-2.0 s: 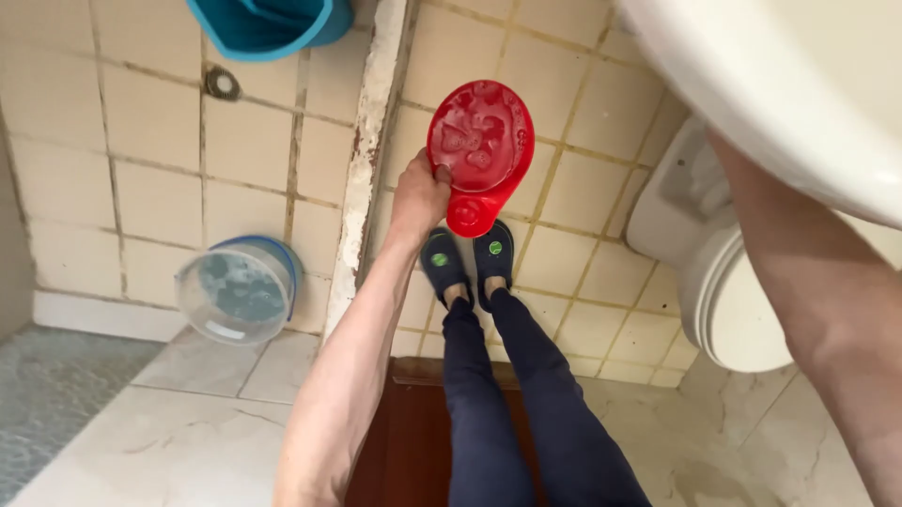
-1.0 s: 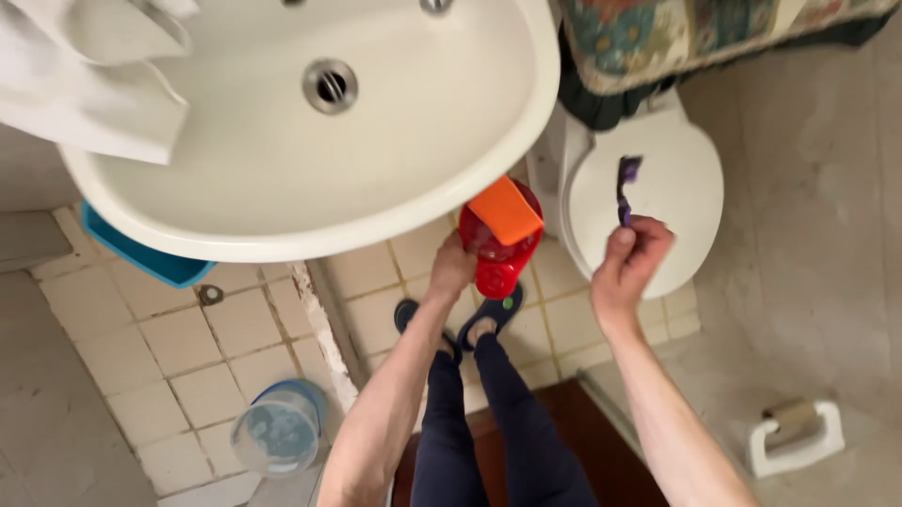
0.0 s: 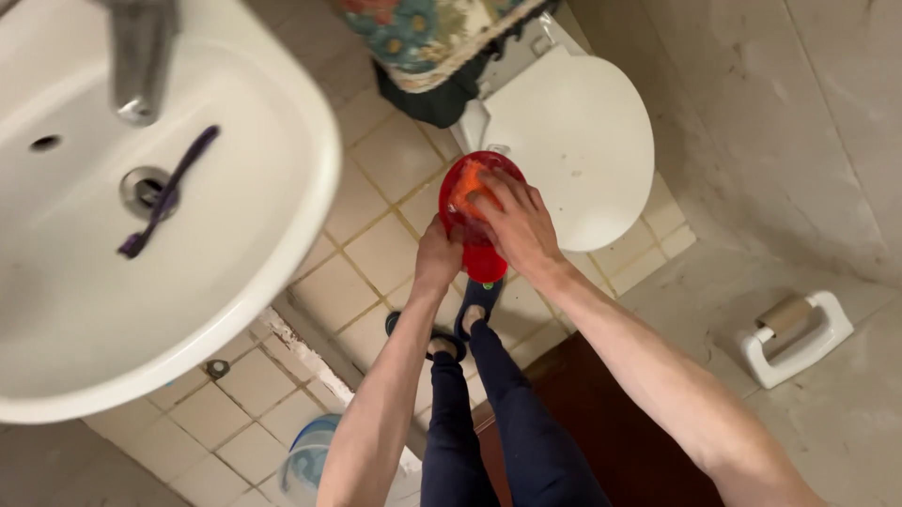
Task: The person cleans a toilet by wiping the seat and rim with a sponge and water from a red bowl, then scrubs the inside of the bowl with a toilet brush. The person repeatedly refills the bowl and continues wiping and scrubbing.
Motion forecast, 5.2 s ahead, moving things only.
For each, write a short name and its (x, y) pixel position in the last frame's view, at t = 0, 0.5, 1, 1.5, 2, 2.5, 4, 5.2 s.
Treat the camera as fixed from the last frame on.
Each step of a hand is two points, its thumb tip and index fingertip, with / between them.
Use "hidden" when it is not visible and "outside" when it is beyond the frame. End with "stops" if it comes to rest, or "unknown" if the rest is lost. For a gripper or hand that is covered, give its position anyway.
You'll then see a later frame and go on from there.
red plastic bowl: (476, 214) (521, 186) (478, 180) (457, 196) (451, 201) (482, 190) (488, 182) (467, 202)
orange sponge: (475, 186) (583, 162) (520, 142) (502, 115) (524, 108) (545, 100) hidden (603, 84)
left hand: (457, 227)/(457, 221) (496, 196)/(496, 194) (460, 188)/(461, 185) (438, 203)/(440, 201) (433, 207)/(437, 205) (451, 180)/(450, 184) (458, 179)/(448, 167) (436, 187)/(435, 188)
right hand: (489, 226)/(474, 199) (570, 176)/(582, 156) (548, 154)/(539, 136) (527, 111)/(509, 102) (491, 113)/(491, 102) (545, 94)/(544, 80) (552, 38)/(553, 27) (604, 73)/(601, 70)

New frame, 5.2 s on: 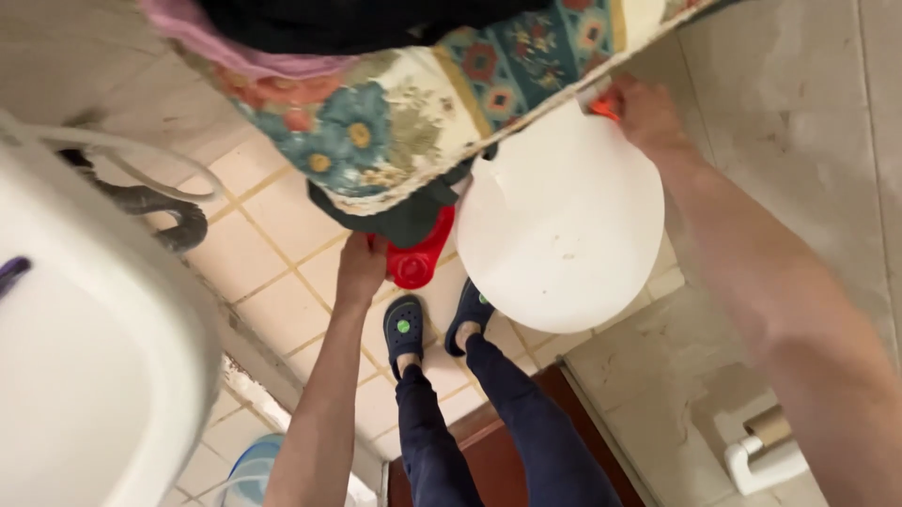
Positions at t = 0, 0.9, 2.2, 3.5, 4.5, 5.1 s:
red plastic bowl: (421, 251) (401, 241) (448, 242) (449, 242) (440, 261) (448, 269)
orange sponge: (603, 107) (512, 174) (617, 130) (614, 265) (508, 243) (634, 271)
white toilet lid: (561, 220) (561, 220) (561, 220) (561, 220) (561, 220) (560, 177)
left hand: (382, 234)/(384, 230) (364, 248)/(350, 238) (416, 252)/(419, 242) (427, 256)/(431, 246) (423, 277)/(427, 267) (428, 280)/(432, 271)
right hand: (606, 94)/(604, 88) (468, 175)/(467, 160) (634, 136)/(621, 135) (616, 272)/(604, 267) (504, 271)/(490, 257) (644, 265)/(649, 256)

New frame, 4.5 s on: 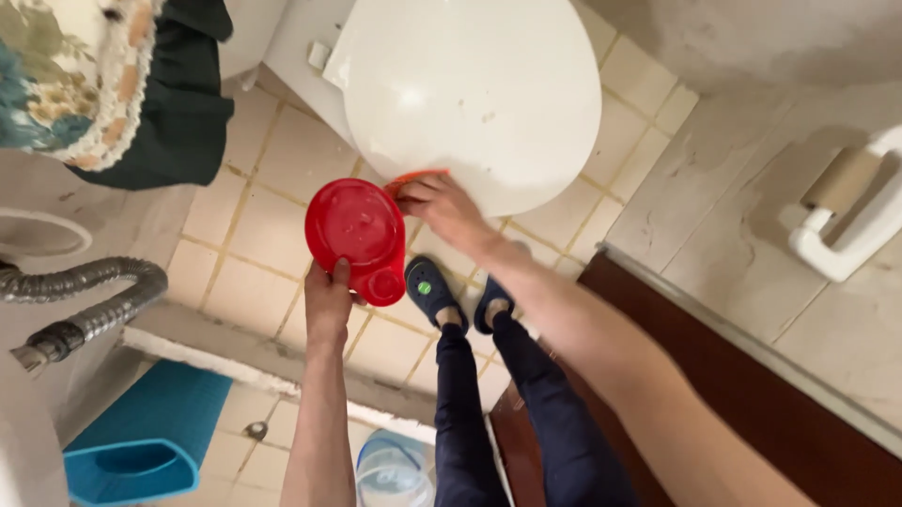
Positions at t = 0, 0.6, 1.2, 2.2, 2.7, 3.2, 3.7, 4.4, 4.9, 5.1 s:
red plastic bowl: (357, 234) (372, 238) (342, 254) (265, 290) (238, 302) (241, 293) (325, 267) (426, 178) (442, 150) (426, 148)
orange sponge: (416, 180) (586, 135) (608, 123) hidden hidden outside (595, 115) (513, 153) (436, 125) (419, 117)
white toilet lid: (472, 92) (456, 82) (464, 69) hidden hidden (220, 10) stops
white toilet seat: hidden hidden hidden hidden hidden outside (460, 48) (454, 75) stops
left hand: (344, 258)/(349, 246) (354, 258)/(360, 247) (326, 278)/(331, 266) (248, 322)/(254, 299) (218, 336)/(224, 310) (218, 328)/(228, 306) (299, 293)/(308, 278) (402, 201)/(407, 193) (423, 169)/(425, 165) (403, 167)/(405, 163)
right hand: (428, 210)/(406, 204) (593, 123)/(593, 110) (622, 103)/(611, 92) unknown

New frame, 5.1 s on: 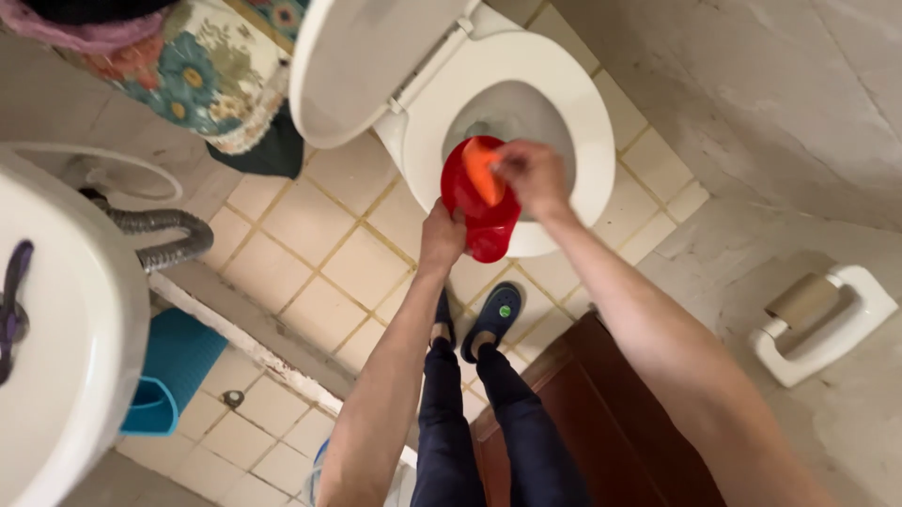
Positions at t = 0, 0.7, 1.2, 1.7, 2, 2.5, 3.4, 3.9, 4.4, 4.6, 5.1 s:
red plastic bowl: (481, 197) (384, 213) (393, 226) (474, 235) (500, 219) (493, 167) (466, 195) (423, 222) (475, 173) (474, 166) (422, 167)
orange sponge: (482, 172) (417, 124) (472, 212) (573, 185) (503, 196) (553, 79) (589, 189) (481, 160) (462, 158) (459, 149) (482, 3)
left hand: (456, 209)/(458, 206) (360, 231)/(368, 223) (373, 245)/(378, 236) (448, 248)/(450, 242) (476, 221)/(476, 216) (465, 179)/(468, 178) (444, 211)/(450, 204) (400, 239)/(403, 228) (448, 190)/(447, 183) (448, 184)/(447, 179) (400, 188)/(404, 182)
right hand: (501, 171)/(491, 160) (443, 144)/(418, 129) (485, 226)/(469, 225) (592, 215)/(570, 202) (516, 224)/(504, 219) (570, 86)/(555, 83) (592, 205)/(580, 195) (496, 166)/(491, 156) (481, 182)/(461, 165) (475, 168)/(460, 153) (488, 21)/(488, 10)

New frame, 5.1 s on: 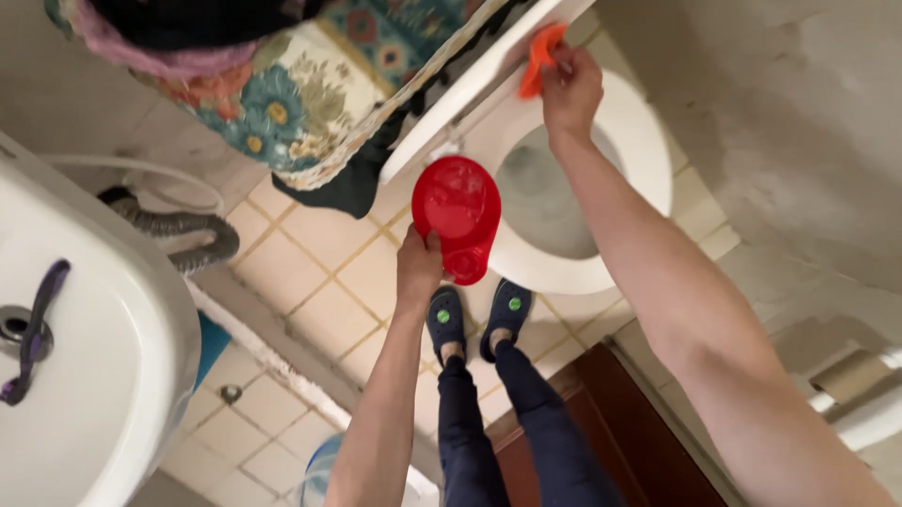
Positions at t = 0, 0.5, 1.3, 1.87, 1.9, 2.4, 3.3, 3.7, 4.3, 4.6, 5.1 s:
red plastic bowl: (457, 210) (448, 225) (397, 268) (423, 288) (427, 289) (443, 296) (425, 358) (605, 349) (674, 331) (666, 301) (641, 195)
orange sponge: (541, 59) (536, 109) (466, 169) (540, 291) (551, 294) (621, 274) (423, 343) (603, 338) (674, 321) (668, 293) (567, 204)
left hand: (432, 229)/(435, 221) (423, 241)/(424, 231) (374, 291)/(378, 277) (398, 304)/(402, 292) (401, 304)/(404, 292) (417, 311)/(421, 300) (395, 378)/(397, 353) (545, 338)/(531, 335) (648, 306)/(660, 295) (650, 297)/(661, 284) (554, 216)/(551, 212)
right hand: (544, 78)/(546, 66) (534, 103)/(525, 94) (479, 189)/(456, 180) (563, 299)/(541, 297) (573, 301)/(550, 298) (637, 291)/(629, 275) (478, 383)/(491, 347) (610, 390)/(616, 365) (688, 368)/(694, 347) (682, 327)/(698, 301) (648, 257)/(659, 200)

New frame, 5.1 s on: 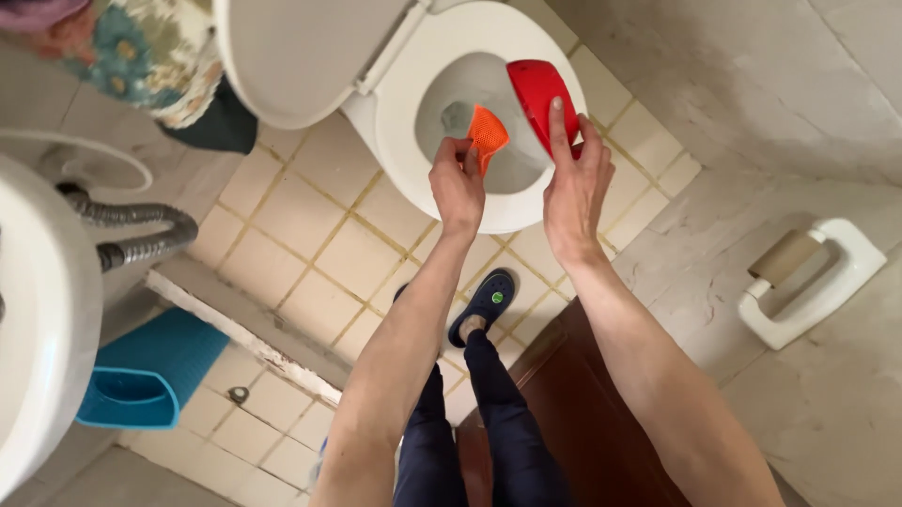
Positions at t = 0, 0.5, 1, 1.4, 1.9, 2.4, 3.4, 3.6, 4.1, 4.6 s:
red plastic bowl: (543, 106) (502, 140) (261, 350) (189, 454) (274, 497) outside outside outside (281, 505) (436, 323)
orange sponge: (486, 137) (423, 140) (146, 451) outside (347, 479) outside stops
left hand: (473, 150)/(470, 147) (398, 163)/(396, 156) (145, 484)/(147, 474) outside (356, 485)/(358, 482) outside outside outside (321, 498)/(319, 489) (407, 371)/(408, 360)
right hand: (569, 170)/(555, 104) (525, 167)/(535, 130) (270, 343)/(258, 316) (184, 448)/(193, 436) (269, 496)/(271, 486) outside outside outside (274, 494)/(267, 485) (461, 318)/(452, 302)

